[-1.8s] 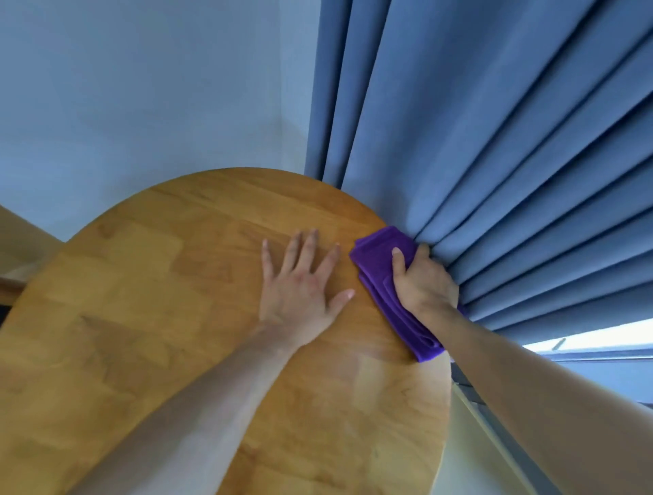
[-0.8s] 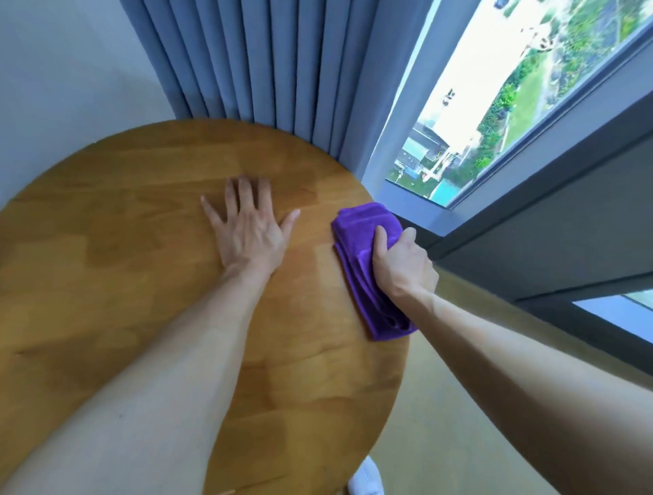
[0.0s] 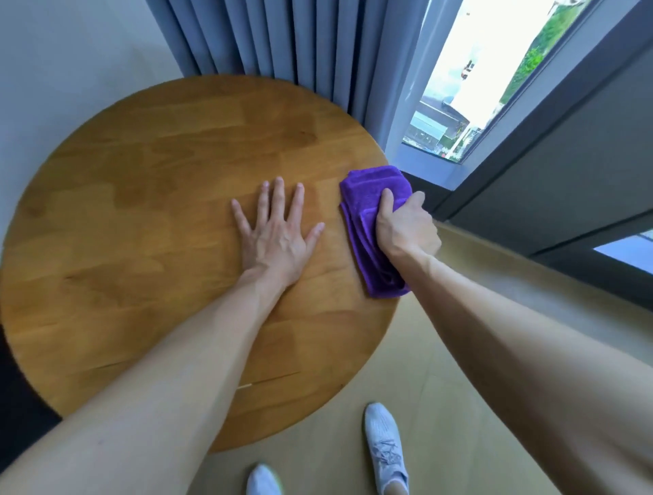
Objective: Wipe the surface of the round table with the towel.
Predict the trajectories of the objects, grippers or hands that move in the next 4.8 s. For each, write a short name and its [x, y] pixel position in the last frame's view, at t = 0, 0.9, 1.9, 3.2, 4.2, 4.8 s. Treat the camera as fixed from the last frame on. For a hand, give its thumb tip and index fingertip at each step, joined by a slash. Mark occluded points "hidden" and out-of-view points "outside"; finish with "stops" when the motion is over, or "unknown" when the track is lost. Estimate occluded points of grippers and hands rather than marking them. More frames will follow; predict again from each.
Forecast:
purple towel: [375, 230] [365, 315] [290, 401] [246, 426] [90, 411] [162, 262]
left hand: [319, 221]/[296, 184] [304, 306]/[297, 257] [262, 332]/[280, 284] [223, 426]/outside [78, 384]/[10, 404] [210, 237]/[199, 211]
right hand: [391, 190]/[407, 209] [392, 288]/[403, 305] [324, 387]/[327, 418] [287, 305]/[268, 270] stops

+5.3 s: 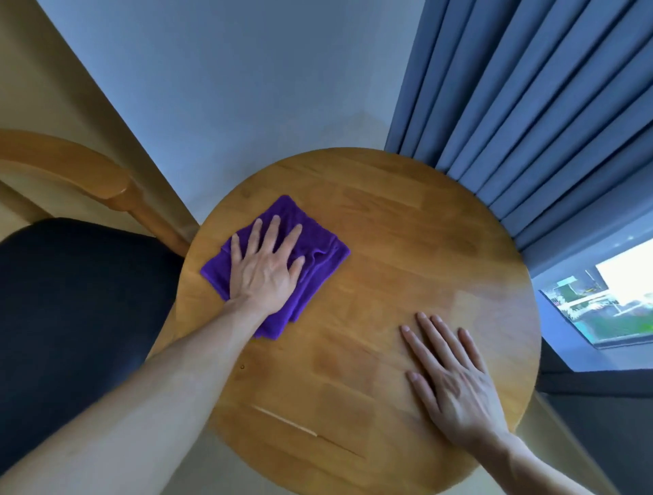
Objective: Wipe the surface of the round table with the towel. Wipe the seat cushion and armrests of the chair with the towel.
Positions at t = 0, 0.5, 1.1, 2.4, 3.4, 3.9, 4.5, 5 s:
purple towel: [276, 265] [356, 268] [369, 273] [352, 267] [202, 367] outside [27, 339] [11, 342]
left hand: [299, 258]/[294, 227] [397, 284]/[397, 247] [417, 296]/[416, 260] [411, 273]/[392, 241] [170, 368]/[182, 343] outside outside outside
right hand: [413, 370]/[412, 327] [428, 357]/[420, 318] [440, 233]/[418, 214] [446, 228]/[435, 213] [222, 307]/[219, 307] outside [38, 314]/[42, 287] [25, 338]/[5, 298]

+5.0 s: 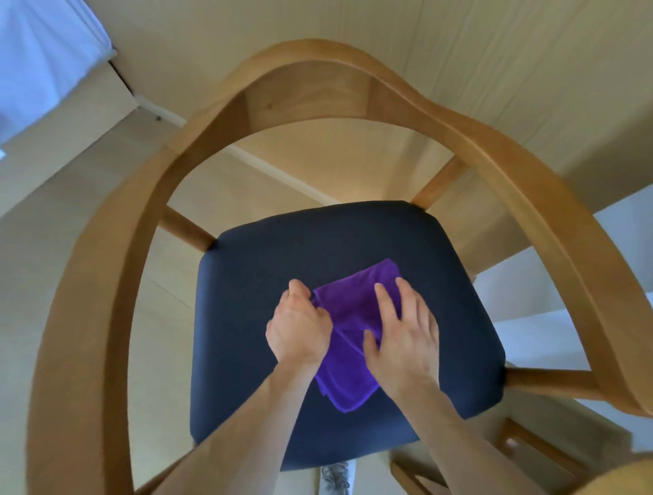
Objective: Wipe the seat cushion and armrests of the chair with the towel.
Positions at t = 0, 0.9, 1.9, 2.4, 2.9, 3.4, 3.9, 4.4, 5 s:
purple towel: [355, 329] [317, 280] [245, 245] [390, 228] [348, 263] [447, 268] [381, 303] [412, 342] [425, 376]
left hand: [313, 307]/[309, 301] [250, 293]/[234, 272] [246, 293]/[241, 286] [292, 266]/[269, 248] [283, 271]/[269, 245] [276, 273]/[269, 246] [312, 307]/[306, 273] [310, 329]/[312, 291] [297, 362]/[300, 330]
right hand: [362, 334]/[381, 287] [285, 277]/[293, 240] [217, 252]/[216, 231] [386, 228]/[380, 201] [324, 279]/[319, 245] [444, 270]/[441, 240] [375, 325]/[362, 289] [384, 374]/[393, 326] [410, 390]/[407, 349]

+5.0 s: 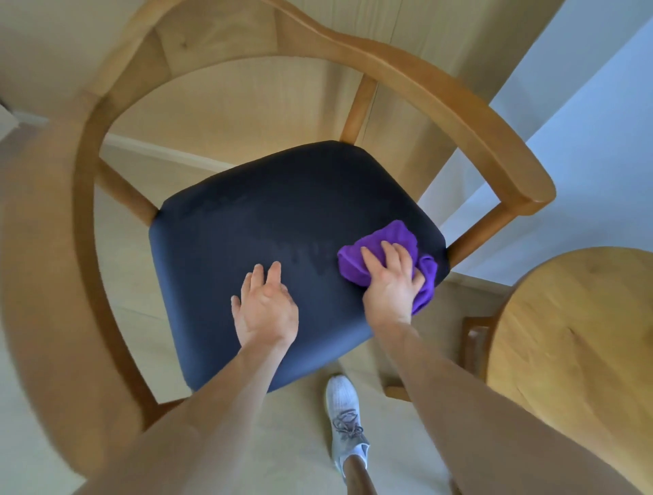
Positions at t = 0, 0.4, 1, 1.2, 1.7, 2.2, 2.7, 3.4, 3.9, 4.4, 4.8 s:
purple towel: [388, 265] [258, 293] [237, 287] [203, 238] [264, 246] [292, 243] [197, 276] [237, 324] [396, 278] [223, 349] [334, 347]
left hand: [275, 285]/[269, 260] [185, 296]/[189, 287] [258, 248]/[243, 246] [232, 206]/[202, 205] [285, 258]/[277, 227] [321, 248]/[308, 226] [226, 263]/[205, 251] [271, 308]/[248, 287] [425, 291]/[431, 258] [262, 351]/[221, 333] [340, 385]/[344, 342]
right hand: [379, 281]/[368, 250] [226, 339]/[221, 292] [350, 246]/[348, 214] [350, 244]/[348, 211] [347, 228]/[342, 205] [354, 230]/[341, 203] [354, 230]/[345, 205] [367, 223]/[347, 207] [405, 211]/[393, 203] [383, 245]/[393, 210] [376, 241]/[391, 214]

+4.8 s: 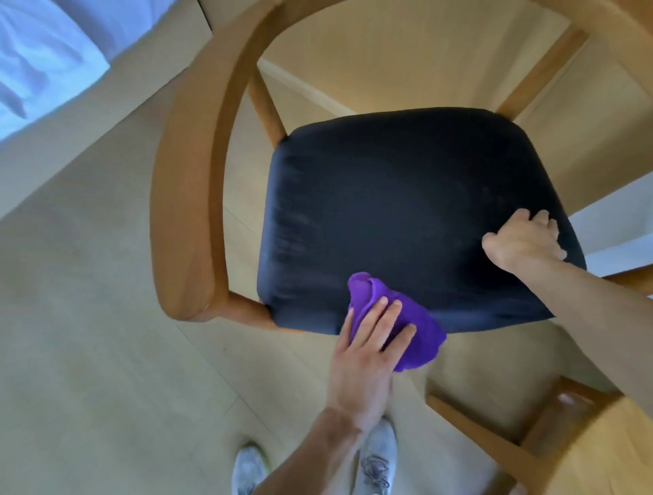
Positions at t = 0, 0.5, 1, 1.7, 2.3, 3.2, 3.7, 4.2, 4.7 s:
purple towel: [394, 322] [277, 252] [302, 148] [338, 284] [343, 302] [645, 282] outside [520, 242] [509, 114]
left hand: [384, 361]/[407, 324] [304, 229]/[264, 221] [332, 131]/[309, 123] [366, 322]/[358, 272] [373, 316]/[362, 282] outside outside [550, 211]/[519, 187] [515, 113]/[513, 79]
right hand: [490, 238]/[524, 214] [405, 221]/[415, 189] [396, 214]/[409, 197] [418, 225]/[406, 187] [430, 267]/[429, 238] outside outside [588, 271]/[576, 248] [530, 139]/[547, 129]

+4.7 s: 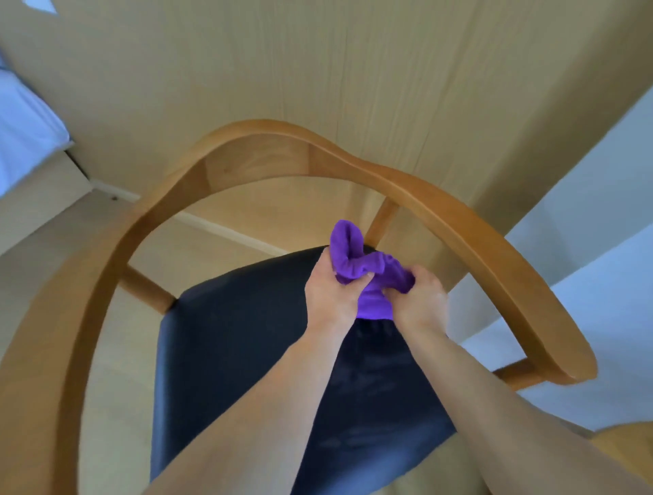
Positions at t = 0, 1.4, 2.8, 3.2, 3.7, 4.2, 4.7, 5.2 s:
purple towel: [365, 272] [309, 257] [164, 294] [221, 382] outside outside outside outside
left hand: [369, 273]/[358, 251] [308, 261]/[287, 240] [169, 317]/[167, 307] [252, 404]/[212, 389] outside outside outside outside
right hand: [387, 285]/[396, 275] [324, 258]/[321, 237] [189, 296]/[176, 296] [247, 403]/[212, 371] outside outside outside outside

